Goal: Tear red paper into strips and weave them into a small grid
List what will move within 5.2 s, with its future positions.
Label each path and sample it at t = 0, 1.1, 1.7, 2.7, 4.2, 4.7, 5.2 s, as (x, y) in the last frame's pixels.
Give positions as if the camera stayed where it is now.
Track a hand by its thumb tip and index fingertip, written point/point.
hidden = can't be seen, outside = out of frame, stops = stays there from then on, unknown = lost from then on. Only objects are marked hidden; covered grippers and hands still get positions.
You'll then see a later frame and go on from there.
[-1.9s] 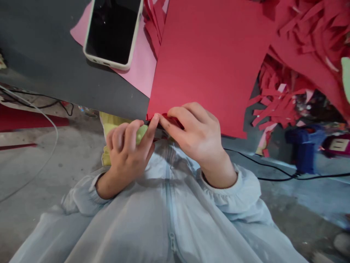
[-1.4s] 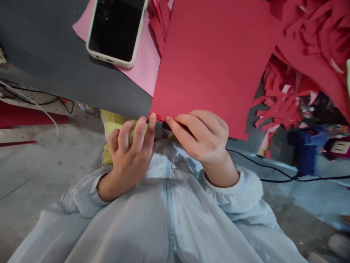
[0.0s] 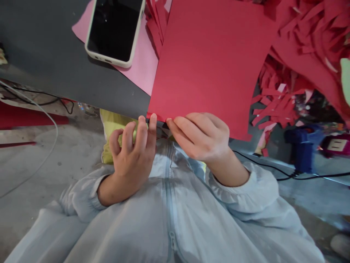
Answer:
red paper sheet: (211, 62) (211, 54) (211, 53) (219, 50) (221, 52) (220, 54) (222, 50)
left hand: (147, 139)/(160, 116) (144, 139)/(165, 113) (153, 137)/(169, 119) (160, 134)/(170, 116) (167, 132)/(188, 117) (173, 137)/(192, 119) (178, 133)/(203, 120)
right hand: (171, 126)/(168, 128) (174, 125)/(176, 130) (176, 126)/(174, 127) (182, 128)/(176, 125) (196, 133)/(194, 125) (207, 138)/(211, 125) (196, 138)/(201, 123)

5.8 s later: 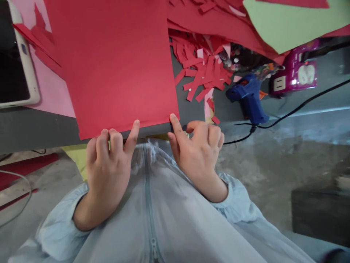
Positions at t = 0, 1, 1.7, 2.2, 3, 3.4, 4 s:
left hand: (119, 145)/(140, 122) (119, 144)/(143, 121) (125, 145)/(143, 121) (136, 140)/(149, 121) (152, 136)/(165, 117) (150, 133)/(169, 117) (149, 127)/(167, 112)
right hand: (169, 134)/(172, 117) (182, 118)/(177, 122) (181, 118)/(183, 127) (179, 121)/(184, 130) (181, 123)/(181, 126) (182, 124)/(183, 126) (190, 127)/(190, 126)

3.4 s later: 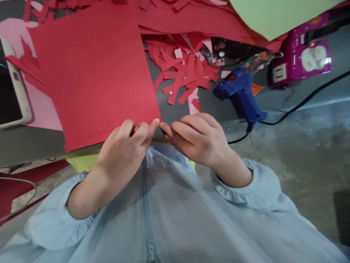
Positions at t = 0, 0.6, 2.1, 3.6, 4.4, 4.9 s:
red paper sheet: (96, 73) (96, 77) (98, 85) (94, 83) (94, 85) (95, 90)
left hand: (137, 140)/(156, 122) (133, 136)/(151, 119) (104, 164)/(111, 141) (84, 171)/(85, 144) (72, 165)/(81, 145) (85, 149)/(92, 137)
right hand: (166, 130)/(168, 132) (173, 134)/(173, 132) (158, 138)/(159, 125) (141, 145)/(141, 127) (162, 136)/(160, 120) (145, 127)/(149, 120)

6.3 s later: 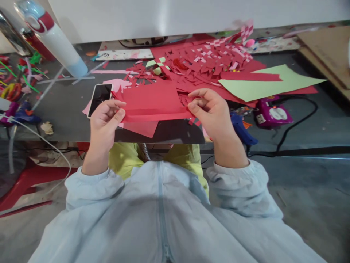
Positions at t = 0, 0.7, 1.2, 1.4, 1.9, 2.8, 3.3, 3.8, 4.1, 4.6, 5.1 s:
red paper sheet: (153, 102) (157, 109) (157, 103) (158, 104) (158, 105) (154, 102) (155, 101) stops
left hand: (127, 112)/(124, 106) (134, 142)/(140, 142) (140, 139)/(147, 138) (141, 142)/(147, 141) (144, 145)/(148, 143) (144, 154)/(149, 146) (146, 155)/(147, 143) (146, 153)/(149, 142) (147, 153)/(149, 141) (149, 154)/(153, 139) (155, 154)/(158, 137)
right hand: (184, 104)/(187, 98) (184, 134)/(179, 136) (172, 133)/(166, 136) (171, 135)/(166, 139) (162, 142)/(157, 143) (155, 138)/(157, 142) (156, 137)/(159, 141) (160, 138)/(163, 141) (169, 133)/(172, 138) (177, 133)/(182, 139) (177, 133)/(183, 139)

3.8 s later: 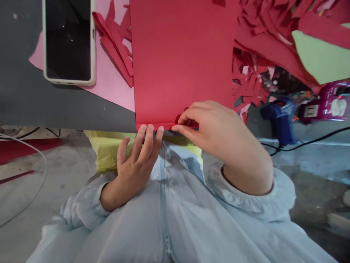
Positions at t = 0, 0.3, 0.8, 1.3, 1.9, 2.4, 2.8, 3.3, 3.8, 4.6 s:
red paper sheet: (183, 57) (183, 56) (184, 57) (182, 59) (187, 56) (185, 54) (187, 57) (189, 60) (191, 62) (190, 63)
left hand: (155, 145)/(161, 130) (155, 144)/(162, 129) (157, 145)/(168, 127) (165, 144)/(176, 125) (191, 140)/(198, 125) (188, 137)/(210, 124) (191, 140)/(204, 124) (150, 145)/(152, 128) (141, 143)/(138, 128) (141, 140)/(138, 128)
right hand: (176, 125)/(179, 128) (195, 121)/(195, 127) (202, 120)/(207, 129) (200, 118)/(206, 128) (218, 115)/(218, 126) (219, 116)/(224, 120) (223, 114)/(229, 122) (217, 115)/(231, 122) (200, 124)/(192, 123) (205, 140)/(187, 123)

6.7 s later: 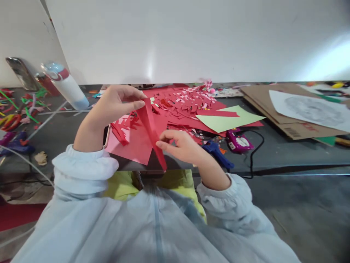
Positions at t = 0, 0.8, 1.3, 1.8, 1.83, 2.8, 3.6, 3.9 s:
red paper sheet: (149, 130) (138, 139) (139, 135) stops
left hand: (143, 104)/(145, 101) (140, 119)/(138, 121) (142, 119)/(142, 121) (143, 117)/(142, 121) (143, 117)/(142, 120) (141, 117)/(141, 119) (141, 113)/(139, 115) (141, 115)/(139, 115)
right hand: (156, 142)/(161, 146) (138, 120)/(142, 119) (141, 116)/(144, 118) (142, 116)/(145, 119) stops

